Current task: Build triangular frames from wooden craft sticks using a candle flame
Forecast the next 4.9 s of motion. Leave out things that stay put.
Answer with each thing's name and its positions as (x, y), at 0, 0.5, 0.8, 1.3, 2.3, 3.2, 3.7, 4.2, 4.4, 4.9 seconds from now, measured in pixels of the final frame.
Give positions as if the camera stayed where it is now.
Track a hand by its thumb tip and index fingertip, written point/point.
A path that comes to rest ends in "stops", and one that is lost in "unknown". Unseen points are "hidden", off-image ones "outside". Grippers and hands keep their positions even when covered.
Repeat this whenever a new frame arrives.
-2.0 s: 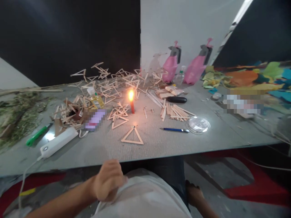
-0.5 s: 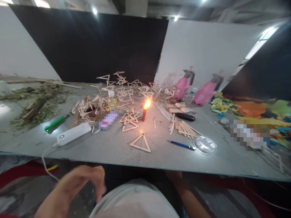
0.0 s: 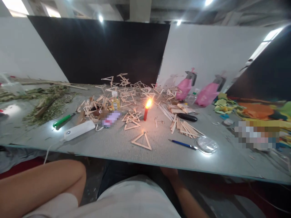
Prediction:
blue craft knife: (183, 144) (183, 144) (183, 144) (183, 144) (183, 144) (183, 144) (183, 145) (197, 155) (192, 156) (196, 180)
right hand: (157, 159)/(159, 155) (157, 162)/(157, 157) (162, 181)/(154, 176) (148, 152)/(144, 147) (162, 147)/(160, 146) (240, 194)/(235, 190) (191, 148)/(190, 144) (196, 155)/(198, 148) (192, 156)/(193, 150) (204, 176)/(192, 165)

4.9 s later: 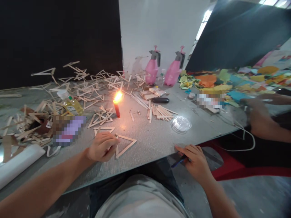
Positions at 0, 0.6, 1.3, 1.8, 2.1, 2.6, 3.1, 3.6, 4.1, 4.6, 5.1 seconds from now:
blue craft knife: (180, 160) (191, 159) (190, 180) (197, 138) (185, 163) (173, 164) (175, 164) (185, 160) (186, 162) (176, 162) (166, 158)
left hand: (115, 144)/(121, 144) (139, 179)/(143, 182) (178, 163)/(172, 167) (170, 165)/(167, 169) (169, 168)/(168, 172) (166, 170)/(165, 172) (163, 172)/(163, 176) (161, 179)/(160, 184) (164, 186)/(163, 192) (160, 176)/(161, 182) (165, 171)/(163, 177)
right hand: (185, 155)/(174, 148) (182, 152)/(181, 153) (182, 164)/(179, 161) (190, 132)/(184, 131) (177, 158)/(170, 154) (169, 162)/(164, 162) (168, 162)/(165, 160) (187, 159)/(184, 161) (181, 167)/(179, 165) (182, 167)/(175, 164) (158, 165)/(160, 172)

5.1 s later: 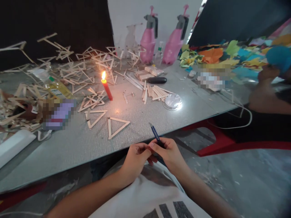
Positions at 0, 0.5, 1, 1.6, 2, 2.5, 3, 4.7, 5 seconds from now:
blue craft knife: (157, 136) (158, 134) (157, 135) (160, 135) (166, 134) (158, 151) (151, 147) hidden hidden
left hand: (156, 148)/(155, 153) (151, 148)/(151, 153) (147, 146)/(150, 153) (144, 148)/(146, 150) (140, 142)/(141, 146) stops
right hand: (149, 143)/(151, 149) (150, 140)/(151, 145) (149, 141)/(150, 145) (151, 142)/(152, 146) (165, 140)/(158, 145) (159, 155)/(155, 156) (153, 154)/(149, 150) (138, 149)/(139, 143) (138, 150)/(140, 145)

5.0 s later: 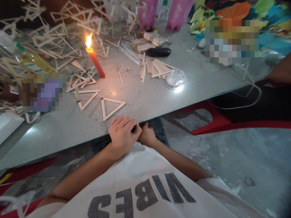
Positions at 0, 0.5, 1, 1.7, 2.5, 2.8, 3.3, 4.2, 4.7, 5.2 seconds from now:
blue craft knife: hidden hidden (145, 95) (150, 89) (150, 89) (150, 89) hidden hidden hidden hidden
translucent glue stick: (120, 75) (120, 75) (120, 75) (120, 75) (120, 75) (120, 75) (118, 73) (112, 58) (103, 56) (103, 54)
left hand: (135, 123)/(136, 128) (124, 131)/(125, 140) (60, 60)/(57, 68) (66, 84)/(69, 90) (96, 99)/(94, 100) (98, 102)/(97, 107) (96, 103)/(97, 103) (87, 91)/(89, 93) (76, 85)/(80, 90) (80, 88)/(83, 93)
right hand: (135, 131)/(138, 126) (144, 131)/(141, 129) (147, 97)/(146, 96) (96, 89)/(97, 87) (95, 86)/(94, 83) (93, 83)/(98, 87) (117, 74)/(122, 76) (114, 57)/(117, 66) (106, 56)/(109, 61) (108, 56)/(110, 61)

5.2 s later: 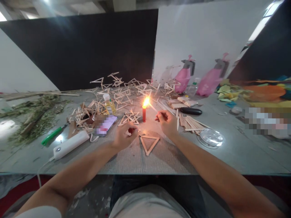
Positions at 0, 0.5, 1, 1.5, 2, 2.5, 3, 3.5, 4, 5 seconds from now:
wooden craft stick triangle: (149, 144) (149, 144) (149, 144) (149, 144) (149, 144) (150, 146) (152, 140) (148, 134) (146, 133) (145, 134)
translucent glue stick: (154, 109) (153, 109) (152, 110) (154, 110) (154, 110) (156, 110) (156, 108) (159, 108) (155, 115) (151, 121)
left hand: (137, 129)/(136, 132) (136, 128)/(136, 131) (134, 126)/(134, 129) (133, 125)/(133, 128) (134, 129)/(134, 132) (140, 141)/(141, 144) (142, 137)/(142, 140) (139, 131)/(140, 133) stops
right hand: (158, 112)/(157, 114) (157, 113)/(156, 114) (157, 113)/(156, 115) (158, 112)/(157, 114) (158, 113)/(157, 114) (160, 112)/(161, 110) (161, 112)/(161, 113) (166, 110)/(165, 108) (163, 111)/(164, 115) (157, 116)/(157, 119)

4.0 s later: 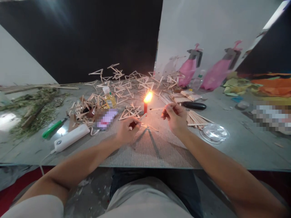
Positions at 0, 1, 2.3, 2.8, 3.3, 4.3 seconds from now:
translucent glue stick: (157, 109) (152, 115) (151, 118) (149, 120) (157, 112) hidden
right hand: (166, 105)/(166, 108) (159, 110)/(159, 113) (153, 120)/(155, 122) (152, 122)/(153, 123) (161, 111)/(164, 115) (149, 128)/(146, 126)

